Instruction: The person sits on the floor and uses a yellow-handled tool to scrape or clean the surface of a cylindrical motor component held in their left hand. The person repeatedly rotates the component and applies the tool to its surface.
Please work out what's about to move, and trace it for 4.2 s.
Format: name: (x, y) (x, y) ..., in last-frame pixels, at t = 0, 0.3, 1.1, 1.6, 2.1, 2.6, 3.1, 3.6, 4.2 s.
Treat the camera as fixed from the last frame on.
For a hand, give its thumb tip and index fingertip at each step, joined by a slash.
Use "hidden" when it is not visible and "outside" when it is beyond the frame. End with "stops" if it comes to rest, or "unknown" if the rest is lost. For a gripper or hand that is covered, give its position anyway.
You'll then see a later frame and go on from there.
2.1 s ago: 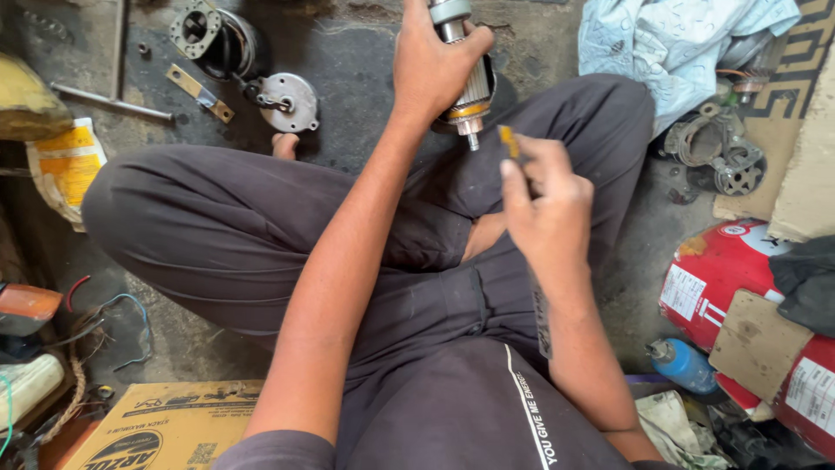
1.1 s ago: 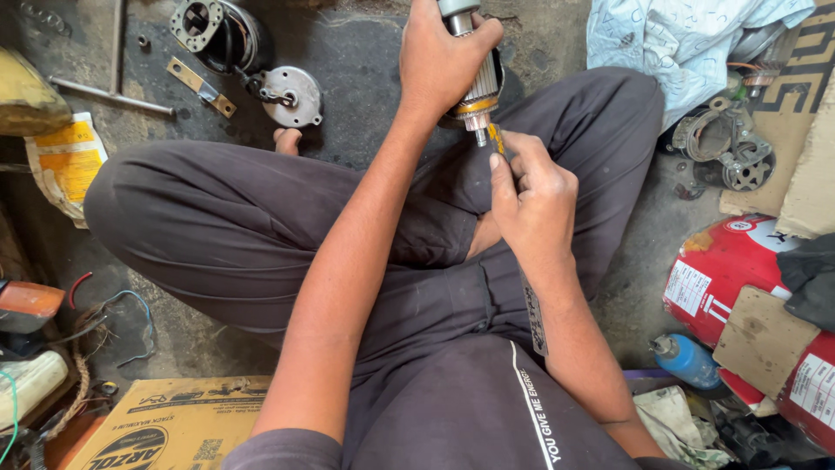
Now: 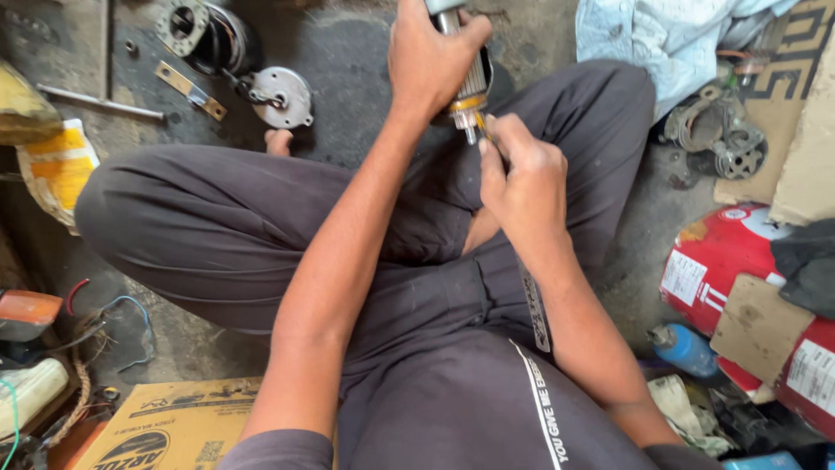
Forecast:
left hand: (480, 18)/(449, 7) (480, 16)/outside (479, 15)/outside (478, 19)/(445, 2) (479, 13)/outside (483, 18)/outside (483, 17)/outside (479, 12)/outside (480, 17)/outside

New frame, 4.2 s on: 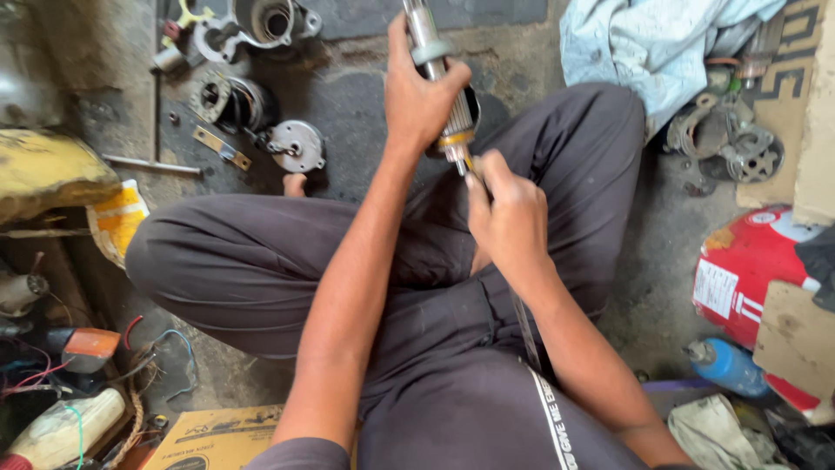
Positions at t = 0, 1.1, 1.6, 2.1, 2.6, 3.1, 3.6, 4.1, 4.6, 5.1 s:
cylindrical metal motor armature: (441, 89) (439, 86) (440, 84) (439, 60) (441, 71) (447, 82) (441, 75) (447, 75) (451, 74) (453, 78)
hacksaw blade with yellow tip: (506, 268) (512, 266) (508, 243) (578, 231) (577, 241) (559, 282) (510, 263) stops
left hand: (457, 64)/(405, 1) (457, 53)/outside (457, 58)/(410, 5) (461, 28)/outside (465, 63)/outside (470, 69)/(415, 17) (464, 66)/(417, 12) (468, 62)/(419, 6) (476, 60)/(428, 17) (478, 66)/(429, 18)
right hand: (469, 170)/(475, 166) (468, 162)/(479, 157) (466, 157)/(478, 150) (577, 175)/(571, 167) (575, 178)/(574, 172) (544, 197)/(550, 175) (476, 178)/(479, 151) (474, 178)/(475, 154) (474, 177)/(475, 156) (478, 177)/(484, 160)

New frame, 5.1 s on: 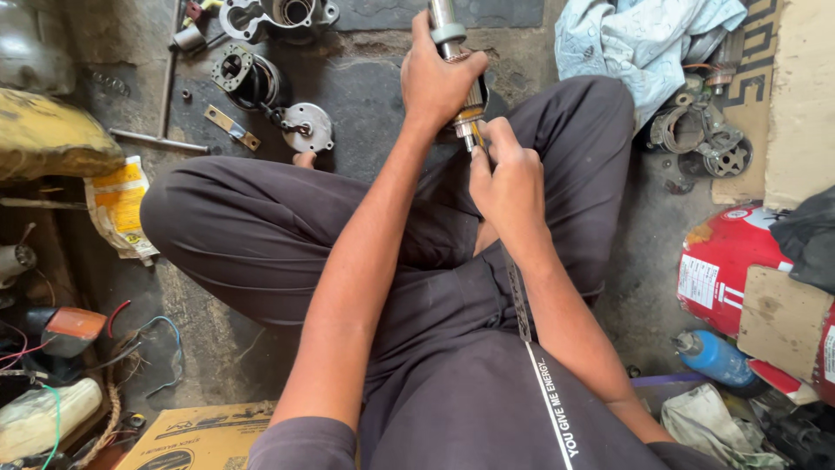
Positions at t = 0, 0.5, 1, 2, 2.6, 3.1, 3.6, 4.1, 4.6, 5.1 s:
hacksaw blade with yellow tip: (506, 239) (511, 240) (512, 238) (513, 238) (512, 234) (515, 236) (506, 221) (507, 210) stops
left hand: (480, 59)/(437, 15) (479, 51)/(433, 3) (476, 51)/(441, 13) (474, 53)/(438, 23) (476, 54)/(435, 9) (472, 45)/outside (470, 47)/(432, 9) stops
right hand: (480, 154)/(486, 137) (480, 148)/(484, 128) (482, 150)/(488, 131) (480, 150)/(488, 133) (479, 146)/(486, 127) (480, 142)/(488, 122) (475, 134)/(482, 119) (476, 134)/(484, 127) (477, 126)/(486, 111) (472, 134)/(482, 119)

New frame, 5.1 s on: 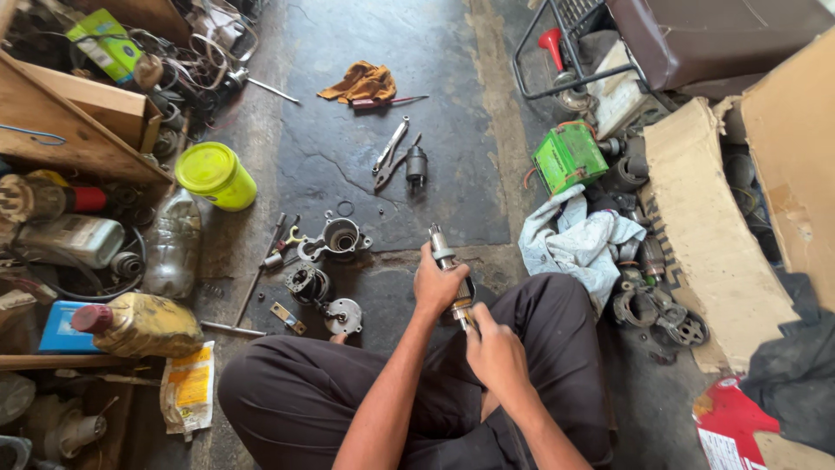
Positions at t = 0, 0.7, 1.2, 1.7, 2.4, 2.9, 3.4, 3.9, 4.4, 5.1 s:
right hand: (467, 328)/(474, 317) (469, 328)/(476, 318) (469, 329)/(473, 317) (468, 329)/(474, 319) (469, 329)/(475, 319) (468, 324)/(474, 316) (480, 335)/(486, 324) (489, 338)/(496, 313) (472, 335)/(472, 314) (472, 330)/(469, 311)

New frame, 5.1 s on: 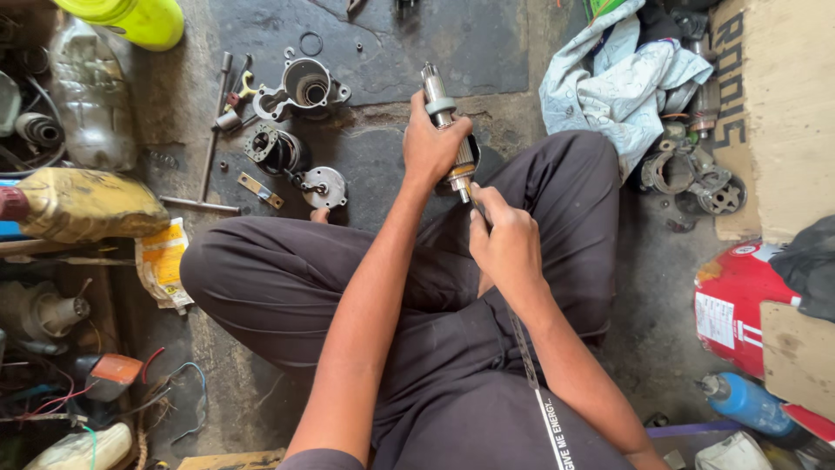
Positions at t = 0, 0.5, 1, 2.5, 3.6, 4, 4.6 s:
right hand: (473, 206)/(471, 183) (474, 204)/(472, 186) (474, 202)/(473, 182) (474, 201)/(475, 182) (472, 208)/(473, 189) (476, 223)/(480, 199) (474, 217)/(477, 194)

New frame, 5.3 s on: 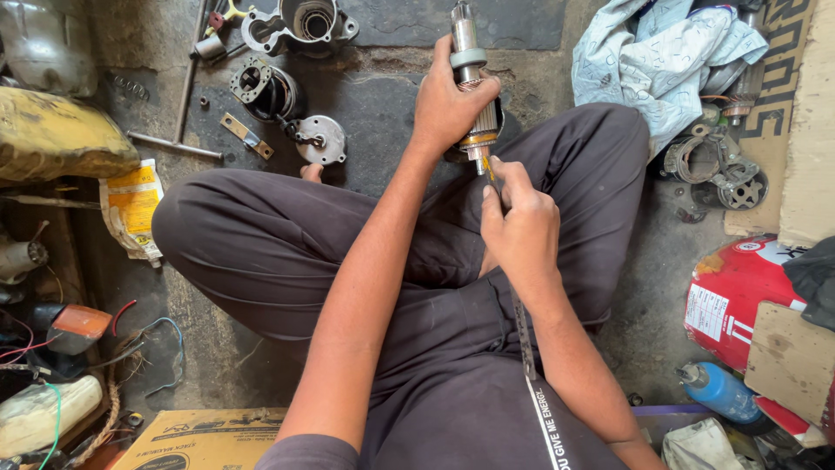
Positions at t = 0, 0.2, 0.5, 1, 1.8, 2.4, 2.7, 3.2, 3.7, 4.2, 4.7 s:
left hand: (493, 81)/(463, 37) (496, 84)/(463, 42) (495, 82)/(467, 53) (497, 83)/(470, 59) (494, 83)/(467, 55) stops
right hand: (488, 187)/(492, 163) (485, 184)/(486, 164) (488, 186)/(490, 167) (493, 184)/(494, 162) (493, 189)/(498, 166) (492, 178)/(494, 158) (492, 183)/(494, 163) (493, 185)/(496, 165) (492, 183)/(495, 163) (506, 194)/(523, 164) (493, 187)/(496, 163)

